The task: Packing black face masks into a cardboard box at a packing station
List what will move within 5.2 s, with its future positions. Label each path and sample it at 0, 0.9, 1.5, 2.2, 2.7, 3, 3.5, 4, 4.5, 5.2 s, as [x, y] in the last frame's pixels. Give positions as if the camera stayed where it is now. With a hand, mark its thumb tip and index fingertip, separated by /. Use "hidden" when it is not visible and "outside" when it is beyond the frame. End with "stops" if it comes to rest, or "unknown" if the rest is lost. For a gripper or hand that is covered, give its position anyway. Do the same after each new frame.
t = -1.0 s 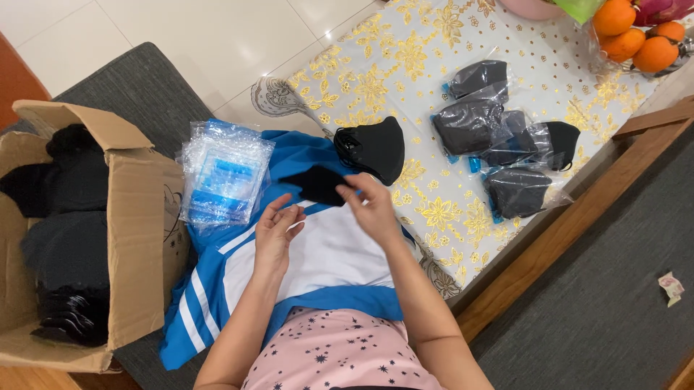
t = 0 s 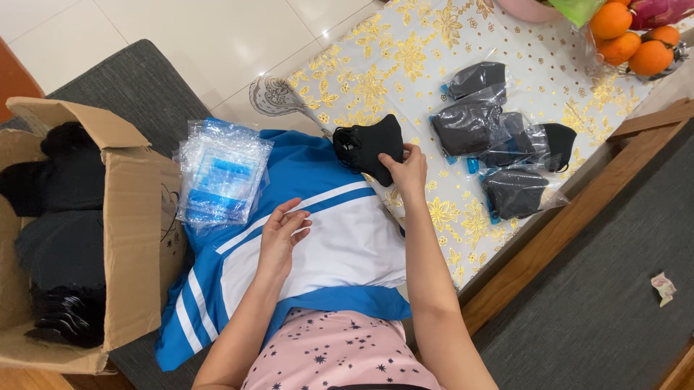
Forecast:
stack of black face masks: [364, 151] [382, 153] [381, 156] [355, 178] [338, 187] [334, 192] [337, 202] [359, 194] [361, 193] [293, 198]
clear plastic bag with blue print: hidden hidden hidden hidden hidden hidden [216, 175] [210, 174] [223, 196] [242, 232]
left hand: [304, 215]/[298, 200] [370, 167]/[400, 133] [381, 156]/[391, 144] [354, 171]/[330, 142] [323, 159]/[328, 170] [310, 178]/[306, 163] [248, 193]/[248, 192] [238, 197]/[240, 181] [234, 229]/[230, 200] [241, 242]/[230, 226]
right hand: [377, 157]/[403, 146] [384, 170]/[395, 150] [390, 173]/[396, 154] [357, 185]/[364, 171] [340, 189]/[346, 169] [330, 192]/[333, 183] [338, 202]/[342, 192] [358, 192]/[363, 185] [361, 193]/[366, 188] [292, 202]/[298, 185]

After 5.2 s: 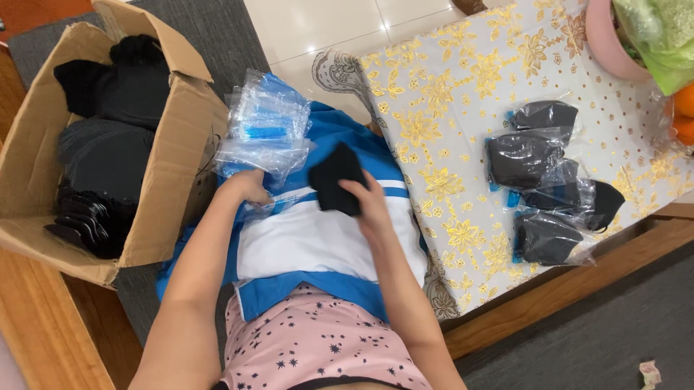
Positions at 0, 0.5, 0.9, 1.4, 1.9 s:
stack of black face masks: [337, 179] [286, 159] [365, 148] [461, 208] [421, 218]
clear plastic bag with blue print: [271, 195] [266, 242] [325, 177] [360, 203] [356, 197]
left hand: [269, 204]/[260, 186] [257, 221]/[254, 223] [293, 193]/[303, 188] [363, 235]/[352, 234] [386, 214]/[376, 207]
right hand: [337, 182]/[346, 168] [289, 164]/[298, 149] [368, 155]/[375, 156] [463, 209]/[471, 206] [422, 221]/[431, 208]

